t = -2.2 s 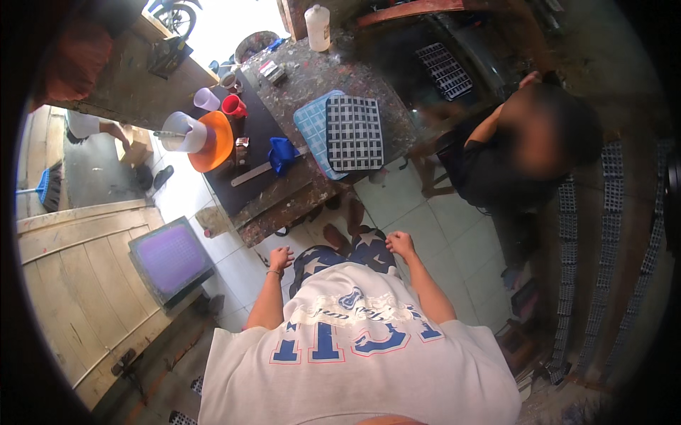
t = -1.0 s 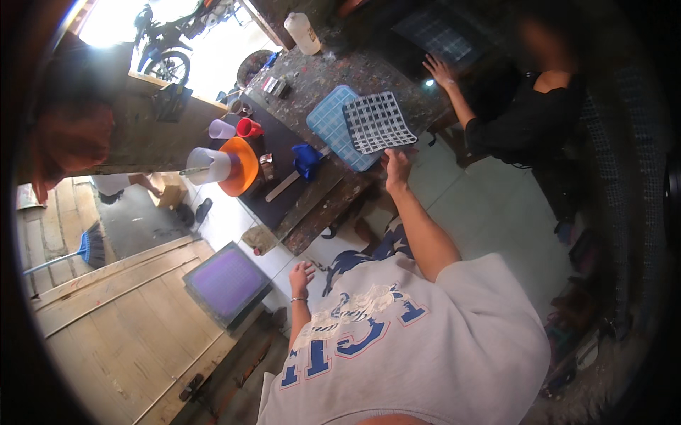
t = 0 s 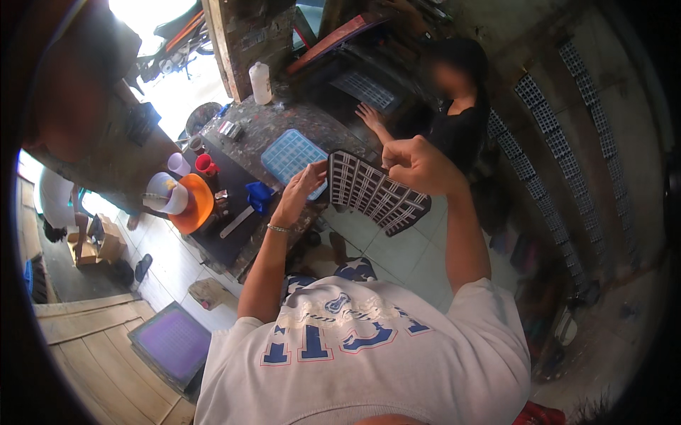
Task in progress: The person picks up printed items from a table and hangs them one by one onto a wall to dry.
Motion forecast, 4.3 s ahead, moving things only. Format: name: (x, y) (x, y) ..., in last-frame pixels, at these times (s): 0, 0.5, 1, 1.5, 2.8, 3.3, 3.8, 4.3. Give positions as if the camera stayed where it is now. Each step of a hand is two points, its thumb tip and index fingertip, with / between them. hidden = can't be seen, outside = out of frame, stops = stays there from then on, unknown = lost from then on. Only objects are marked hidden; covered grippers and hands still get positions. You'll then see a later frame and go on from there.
black and white plaid printed sheet: (375, 192) (347, 185) (337, 199) (320, 205) (321, 202) (321, 203) (320, 206) (308, 214)
left hand: (308, 165)/(328, 164) (290, 177)/(320, 182) (272, 182)/(305, 178) (260, 189)/(297, 183) (270, 191)/(279, 193) (272, 192)/(284, 190) (281, 198)/(290, 193) (263, 197)/(283, 193)
right hand: (397, 170)/(396, 168) (362, 116)/(361, 120) (386, 132)/(359, 143) (382, 172)/(364, 180) (366, 181)/(360, 179) (367, 180)/(359, 179) (364, 182)/(358, 182) (353, 188)/(346, 187)

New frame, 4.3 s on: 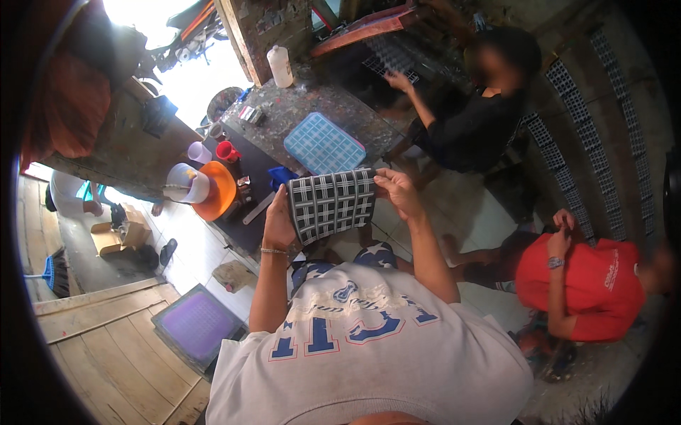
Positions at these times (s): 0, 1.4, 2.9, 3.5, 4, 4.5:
black and white plaid printed sheet: (331, 204) (248, 284) (257, 280) (329, 356) (413, 400) outside
black and white plaid printed sheet: (390, 62) (323, 149) (249, 148) (273, 232) (306, 375) (276, 402)
left hand: (285, 187)/(305, 183) (209, 302)/(218, 288) (240, 321)/(237, 303) (354, 389)/(339, 380) (440, 410)/(426, 411) outside
right hand: (378, 177)/(371, 176) (305, 161)/(298, 169) (267, 124)/(258, 125) (251, 230)/(247, 227) (274, 360)/(271, 362) (255, 404)/(256, 402)

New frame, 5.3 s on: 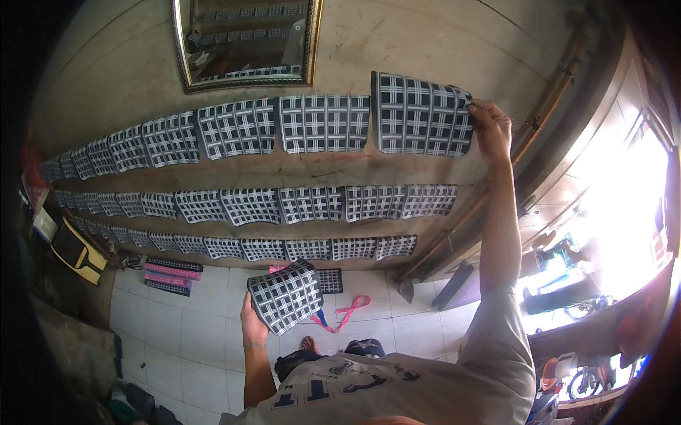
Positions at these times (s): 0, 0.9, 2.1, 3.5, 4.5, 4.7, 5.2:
black and white plaid printed sheet: (285, 297) (312, 302) (341, 270) (465, 134) (469, 114) (464, 113) (457, 131)
black and white plaid printed sheet: (422, 116) (404, 126) (395, 127) stops
left hand: (248, 293)/(263, 286) (279, 295)/(294, 287) (305, 256)/(319, 250) (310, 336)/(316, 338) (317, 337)/(320, 340) (316, 338)/(319, 341) (314, 340)/(313, 342)
right hand: (474, 108)/(472, 103) (442, 110)/(440, 104) (397, 249)/(392, 239) (502, 118)/(499, 110) (508, 92)/(503, 86) (503, 90)/(499, 84) (497, 111)/(492, 108)

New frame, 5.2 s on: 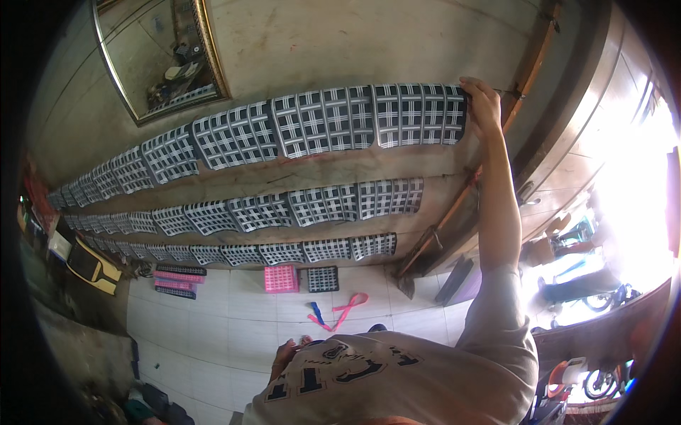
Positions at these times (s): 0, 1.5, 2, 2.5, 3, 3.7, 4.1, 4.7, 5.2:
left hand: (294, 341)/(295, 343) (280, 336)/(281, 338) (266, 310)/(267, 314) (326, 310)/(329, 308) outside outside unknown
right hand: (467, 84)/(462, 81) (403, 306)/(400, 316) (350, 367)/(351, 371) (290, 421)/(287, 424) outside outside outside unknown

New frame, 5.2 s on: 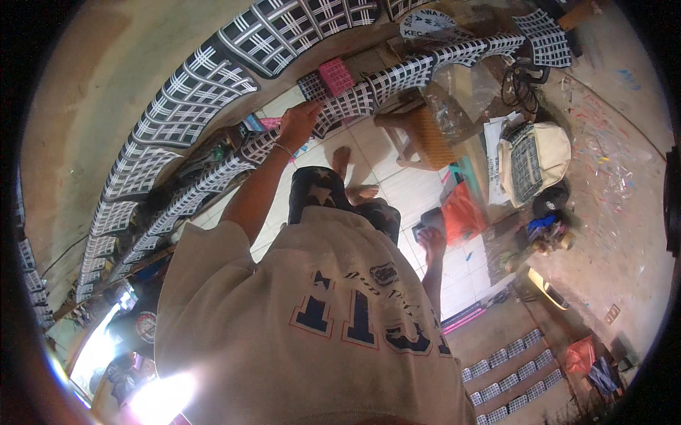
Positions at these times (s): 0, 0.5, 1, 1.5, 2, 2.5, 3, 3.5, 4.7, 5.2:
bunch of black and white plaid sheets: (544, 38) (544, 38) (544, 38) (544, 38) (544, 38) (544, 38) (544, 38) (539, 38) (495, 41) (495, 49)
left hand: (319, 110)/(319, 105) (320, 109)/(315, 107) (321, 112)/(315, 102) (320, 110)/(315, 109) (322, 112)/(315, 105) (323, 115)/(316, 102) (315, 114)/(311, 102) (317, 116)/(306, 103) (336, 120)/(334, 118) (323, 154)/(318, 152)
right hand: (431, 229)/(428, 227) (416, 233)/(414, 231) (426, 225)/(423, 224) (426, 225)/(424, 223) (431, 211)/(427, 210) (427, 214)/(424, 212) (464, 163)/(462, 164) (527, 52)/(521, 50) (520, 35)/(524, 45) (518, 51)/(520, 58)

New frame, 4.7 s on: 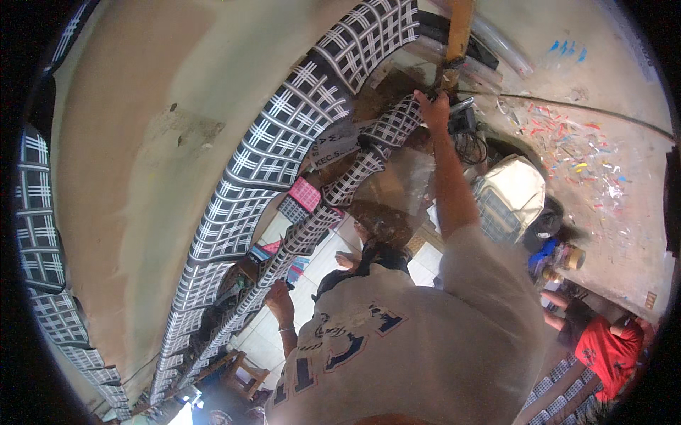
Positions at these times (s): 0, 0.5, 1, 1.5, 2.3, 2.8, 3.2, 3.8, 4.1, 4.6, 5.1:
bunch of black and white plaid sheets: (396, 123) (405, 125) (408, 133) (391, 134) (370, 164) (334, 183) (339, 193) (298, 249) (276, 278) (267, 288) (282, 294)
left hand: (283, 286)/(282, 283) (293, 302)/(291, 299) (299, 307)/(298, 306) (312, 302)/(310, 300) (319, 309)/(319, 308) (342, 324)/(345, 321) (345, 340)/(347, 336) (353, 347)/(357, 343) (343, 341)/(345, 336) (321, 344)/(324, 338) (313, 348)/(317, 344)
right hand: (417, 96)/(429, 101) (430, 109)/(436, 116) (420, 105)/(422, 104) (421, 108)/(417, 102) (393, 155)/(397, 135) (351, 163)/(347, 149) (352, 175)/(350, 161) (304, 236)/(314, 213) (284, 265)/(287, 252) (277, 274)/(276, 266) (277, 284)/(282, 278)

